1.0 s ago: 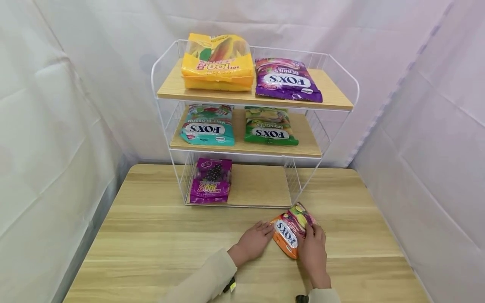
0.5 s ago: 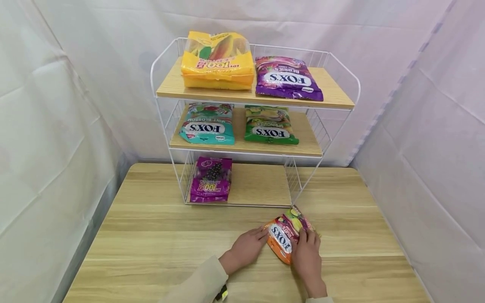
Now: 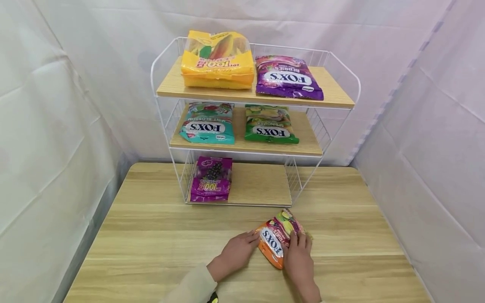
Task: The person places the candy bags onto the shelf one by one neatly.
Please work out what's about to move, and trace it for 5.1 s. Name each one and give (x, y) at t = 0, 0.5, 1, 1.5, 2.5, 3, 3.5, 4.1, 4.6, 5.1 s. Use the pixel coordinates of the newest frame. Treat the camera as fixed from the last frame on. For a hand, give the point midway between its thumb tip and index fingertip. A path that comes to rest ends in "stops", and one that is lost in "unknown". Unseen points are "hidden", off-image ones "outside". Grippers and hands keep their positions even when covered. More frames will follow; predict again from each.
orange and red Fox's Fruits candy bag: (280, 237) (275, 236) (279, 236) (273, 234) (262, 232) (262, 232) (261, 232) (260, 232) (259, 227) (257, 221)
left hand: (255, 245) (256, 239) (268, 226) (261, 227) (247, 232) (246, 232) (248, 235) (250, 235) (247, 231) (244, 225)
right hand: (289, 241) (284, 240) (293, 243) (283, 242) (271, 235) (278, 235) (275, 236) (272, 239) (269, 234) (268, 225)

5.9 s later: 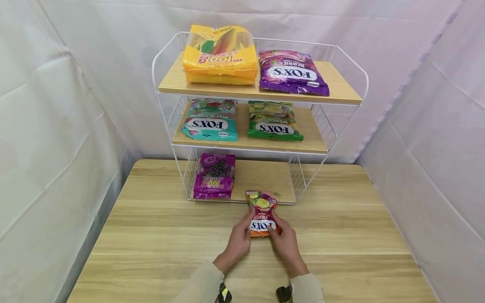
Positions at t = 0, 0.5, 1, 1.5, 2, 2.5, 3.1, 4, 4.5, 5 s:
orange and red Fox's Fruits candy bag: (261, 214) (261, 213) (260, 215) (260, 214) (261, 208) (262, 204) (261, 199) stops
left hand: (252, 220) (249, 219) (244, 222) (245, 226) (249, 219) (248, 214) (248, 207) (253, 217) (252, 222) (252, 222)
right hand: (271, 220) (269, 221) (281, 229) (280, 229) (283, 222) (282, 218) (280, 212) (277, 218) (269, 226) (268, 223)

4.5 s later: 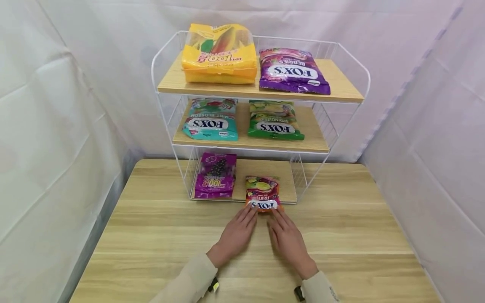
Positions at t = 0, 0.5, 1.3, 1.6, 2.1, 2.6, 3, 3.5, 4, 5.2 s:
orange and red Fox's Fruits candy bag: (262, 195) (263, 195) (262, 191) (261, 191) (262, 193) (261, 193) (262, 191) (262, 187) (262, 186) (262, 182)
left hand: (253, 222) (253, 222) (253, 216) (253, 218) (253, 218) (255, 214) (255, 211) (256, 206) stops
right hand: (270, 226) (270, 223) (268, 218) (267, 219) (267, 219) (266, 215) (268, 211) (268, 203) (267, 206) (265, 210)

